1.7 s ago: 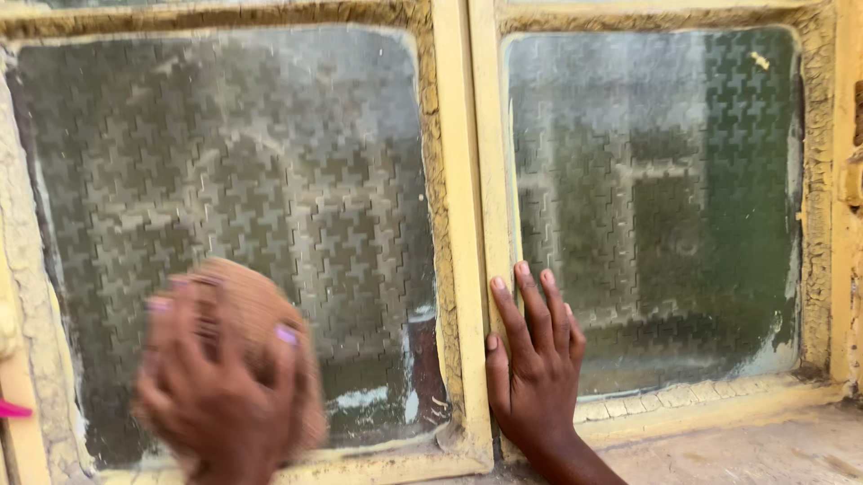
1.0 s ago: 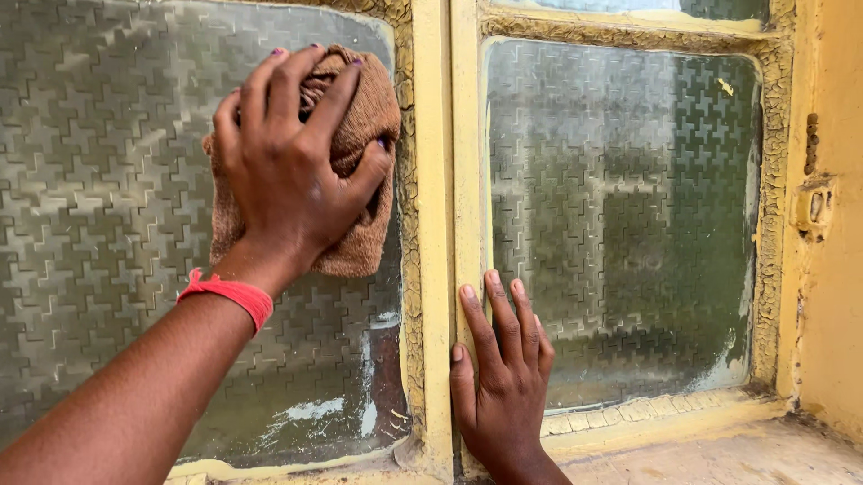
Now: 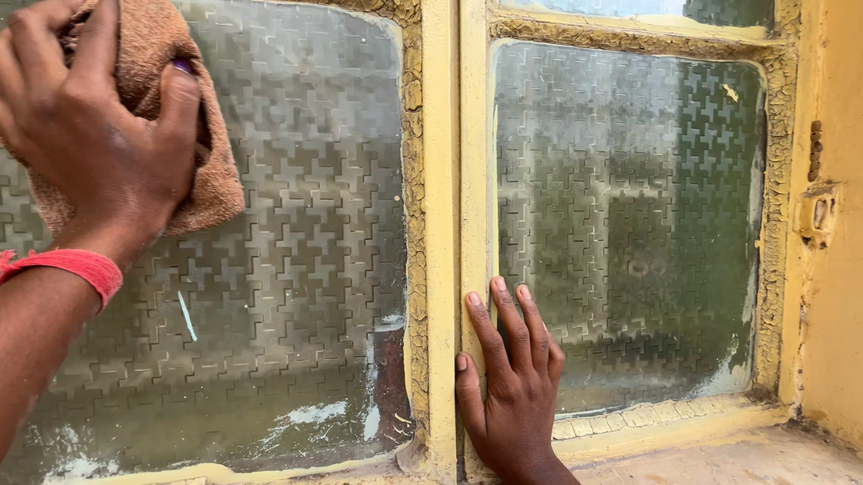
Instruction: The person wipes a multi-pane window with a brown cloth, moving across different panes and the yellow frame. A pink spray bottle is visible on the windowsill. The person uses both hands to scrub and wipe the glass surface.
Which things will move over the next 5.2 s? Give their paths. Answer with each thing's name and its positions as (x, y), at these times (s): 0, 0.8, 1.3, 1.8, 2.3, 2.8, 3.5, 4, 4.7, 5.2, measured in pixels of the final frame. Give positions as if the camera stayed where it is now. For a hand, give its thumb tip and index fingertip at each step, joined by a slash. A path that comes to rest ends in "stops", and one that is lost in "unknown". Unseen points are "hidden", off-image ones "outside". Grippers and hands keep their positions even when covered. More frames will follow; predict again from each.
brown cloth: (135, 119) (29, 222) (186, 332) (287, 392) (149, 376) (159, 372) (254, 378) (222, 378) (263, 386) (137, 361)
left hand: (154, 105)/(113, 41) (42, 212)/outside (236, 295)/(158, 242) (350, 375)/(335, 305) (189, 336)/(113, 284) (217, 335)/(143, 273) (331, 350)/(296, 282) (294, 330)/(229, 267) (331, 360)/(307, 292) (166, 309)/(97, 269)
right hand: (469, 358)/(477, 298) (470, 362)/(477, 303) (470, 364)/(478, 308) (469, 367)/(477, 308) (469, 369)/(477, 311) (480, 360)/(478, 300) (487, 358)/(494, 297) (505, 344)/(506, 291) (506, 337)/(505, 287) (508, 335)/(510, 283)

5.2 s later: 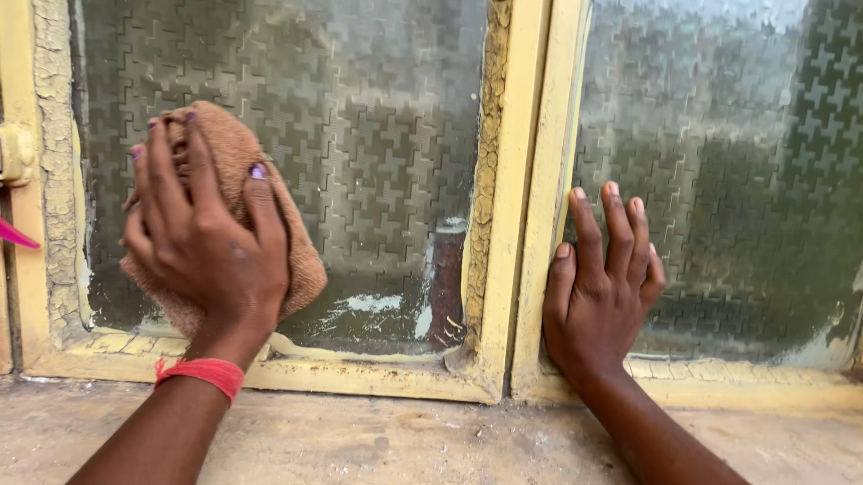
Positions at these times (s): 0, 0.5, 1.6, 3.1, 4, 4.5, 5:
brown cloth: (227, 218) (379, 268) (295, 242) (294, 251) (295, 235) (338, 226) (534, 121)
left hand: (251, 178)/(199, 130) (435, 269)/(449, 203) (342, 215)/(308, 150) (340, 223)/(305, 156) (342, 211)/(306, 144) (380, 176)/(335, 103) (559, 69)/outside
right hand: (569, 251)/(579, 197) (567, 248)/(575, 195) (572, 249)/(582, 196) (573, 257)/(586, 205) (577, 245)/(588, 193) (575, 252)/(587, 196) (606, 39)/(561, 29)

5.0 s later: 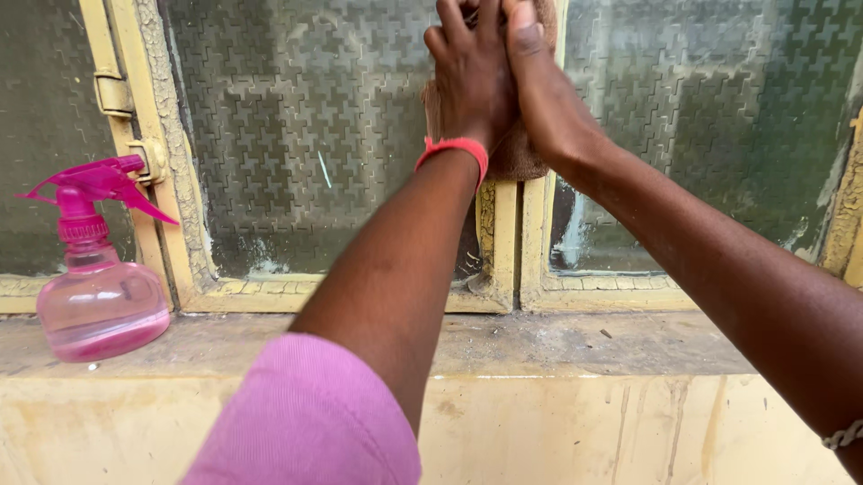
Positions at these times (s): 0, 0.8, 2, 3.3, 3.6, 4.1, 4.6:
brown cloth: (502, 94) (531, 94) outside (785, 19) (750, 133) (638, 29) (636, 63)
left hand: (523, 46)/outside (386, 118)/(359, 46) (383, 122)/(359, 55) stops
right hand: (531, 30)/(515, 15) (489, 27)/outside outside outside (750, 44)/outside outside outside

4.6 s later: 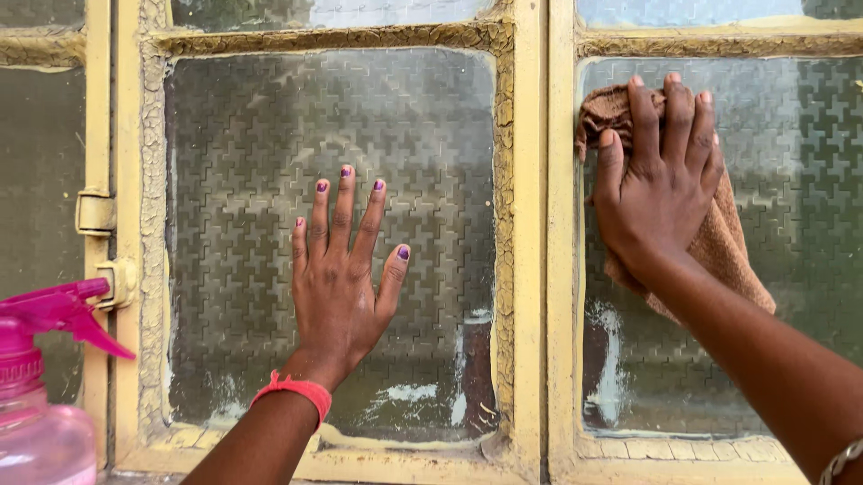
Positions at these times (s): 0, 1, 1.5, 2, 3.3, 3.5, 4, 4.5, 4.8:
brown cloth: (667, 202) (688, 196) (745, 119) (747, 285) (634, 250) (641, 215) (670, 135) (662, 257) (716, 154)
left hand: (401, 250)/(379, 185) (383, 243)/(366, 277) (394, 258)/(355, 195) (375, 249)/(349, 203) (373, 254)/(340, 192) (382, 252)/(344, 185) (392, 250)/(358, 183) (384, 258)/(351, 193) (397, 258)/(361, 195)
right hand: (610, 142)/(639, 87) (628, 136)/(651, 80) (683, 59)/outside (700, 220)/(747, 161) (576, 182)/(617, 127) (582, 135)/(614, 78) (601, 74)/(633, 7) (602, 203)/(635, 139) (666, 80)/(714, 23)

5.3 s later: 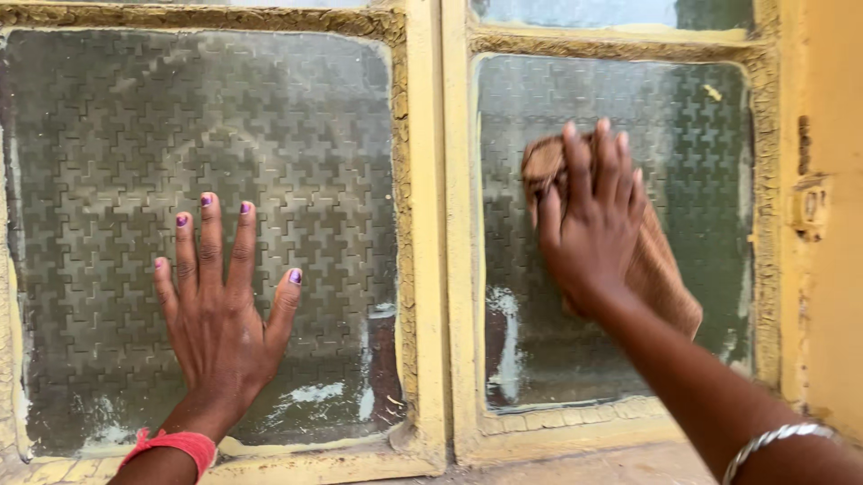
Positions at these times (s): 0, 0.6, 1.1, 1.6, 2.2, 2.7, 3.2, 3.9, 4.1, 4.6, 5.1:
brown cloth: (610, 236) (646, 247) (697, 176) (639, 296) (551, 141) (567, 223) (623, 315) (742, 314) (696, 340) (552, 210) (578, 145)
left hand: (295, 274)/(247, 207) (447, 250)/(400, 169) (443, 251)/(400, 172) (435, 255)/(392, 172) (391, 265)/(375, 186) (381, 256)/(371, 180) (380, 265)/(366, 192) (382, 311)/(354, 239) (380, 314)/(354, 243) (379, 315)/(353, 245) (381, 320)/(354, 250)
right hand: (553, 191)/(573, 132) (576, 212)/(580, 156) (655, 125)/(679, 76) (626, 250)/(680, 211) (469, 80)/(476, 18) (475, 185)/(469, 135) (538, 300)/(524, 258) (699, 253)/(730, 212) (692, 286)/(745, 272) (554, 109)/(577, 97) (577, 51)/(591, 39)

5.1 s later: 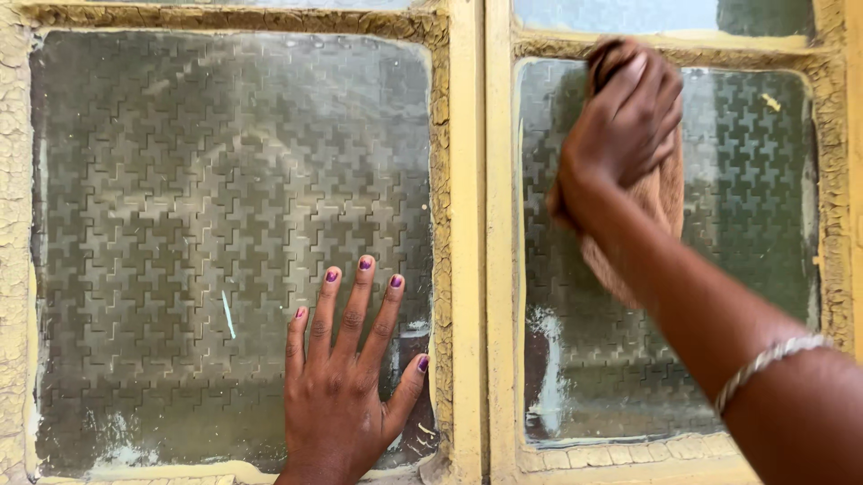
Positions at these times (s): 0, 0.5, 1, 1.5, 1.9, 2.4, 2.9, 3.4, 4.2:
brown cloth: (627, 168) (611, 367) (625, 356) (706, 219) (750, 179) (721, 256) (646, 368) (640, 377) (289, 263)
left hand: (419, 356)/(394, 279) (420, 361)/(395, 285) (414, 360)/(391, 287) (417, 357)/(396, 288) (414, 362)/(394, 295) (412, 364)/(389, 297) (412, 361)/(389, 296) (409, 361)/(388, 294) (369, 350)/(276, 281)
right hand: (632, 71)/(645, 58) (566, 294)/(571, 255) (533, 344)/(528, 295) (637, 179)/(639, 140) (654, 136)/(686, 73) (609, 231)/(633, 163) (537, 360)/(536, 297) (544, 349)/(536, 309) (218, 291)/(189, 228)

